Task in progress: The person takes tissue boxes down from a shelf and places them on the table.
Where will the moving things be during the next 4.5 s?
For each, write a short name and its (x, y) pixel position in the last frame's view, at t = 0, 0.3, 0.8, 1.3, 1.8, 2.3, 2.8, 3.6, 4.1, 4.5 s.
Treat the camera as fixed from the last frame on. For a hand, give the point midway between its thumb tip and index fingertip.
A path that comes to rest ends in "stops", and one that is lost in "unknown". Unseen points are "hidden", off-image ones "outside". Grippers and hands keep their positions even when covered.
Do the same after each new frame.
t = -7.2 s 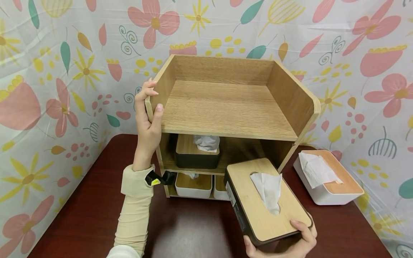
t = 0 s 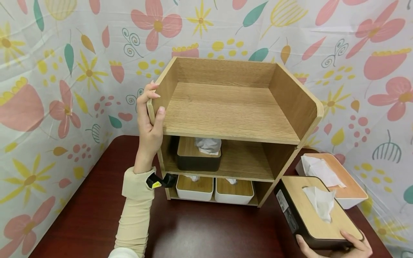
black tissue box with wooden lid: (316, 211) (314, 207) (310, 203) (307, 199) (306, 198) (303, 198) (300, 199) (300, 196) stops
right hand: (330, 227) (328, 224) (323, 221) (319, 215) (316, 212) (314, 211) (310, 209) (308, 209) stops

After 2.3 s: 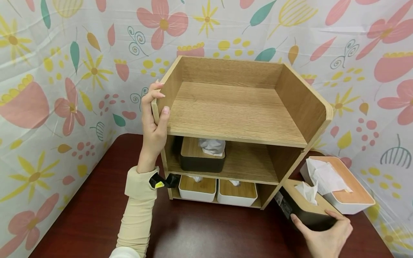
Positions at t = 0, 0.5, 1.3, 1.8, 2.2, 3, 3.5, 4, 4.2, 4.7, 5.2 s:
black tissue box with wooden lid: (308, 202) (305, 202) (305, 199) (304, 198) (304, 198) (302, 194) (301, 191) (301, 190) (300, 189) stops
right hand: (319, 215) (315, 213) (312, 213) (312, 212) (313, 210) (310, 206) (309, 203) (308, 201) (307, 200) (306, 197) (305, 197)

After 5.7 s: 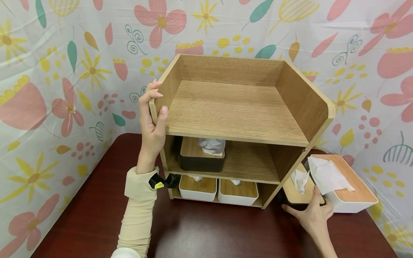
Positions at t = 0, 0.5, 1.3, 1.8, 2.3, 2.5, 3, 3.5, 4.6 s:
right hand: (309, 197) (310, 199) (288, 206) (270, 199) (252, 191) (245, 184) (232, 172) (223, 157) (223, 151)

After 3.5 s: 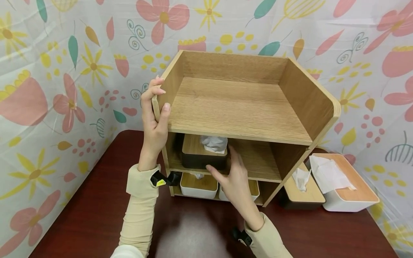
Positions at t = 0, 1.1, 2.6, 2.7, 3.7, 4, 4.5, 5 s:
black tissue box with wooden lid: (205, 150) (205, 151) (207, 152) (208, 152) (212, 154) (213, 154) stops
right hand: (225, 155) (225, 150) (229, 154) (229, 154) (232, 157) (233, 158) (236, 161) (235, 163)

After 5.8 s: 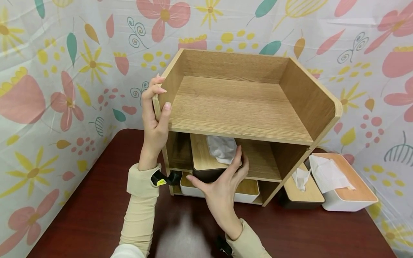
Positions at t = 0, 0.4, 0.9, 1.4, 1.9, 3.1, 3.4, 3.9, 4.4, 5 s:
black tissue box with wooden lid: (216, 156) (215, 156) (216, 156) (216, 157) (216, 158) (217, 159) (218, 160) (219, 161) (219, 163) (221, 164)
right hand: (220, 162) (219, 160) (219, 161) (220, 162) (221, 164) (223, 168) (224, 169) (225, 171) (226, 173) (228, 176)

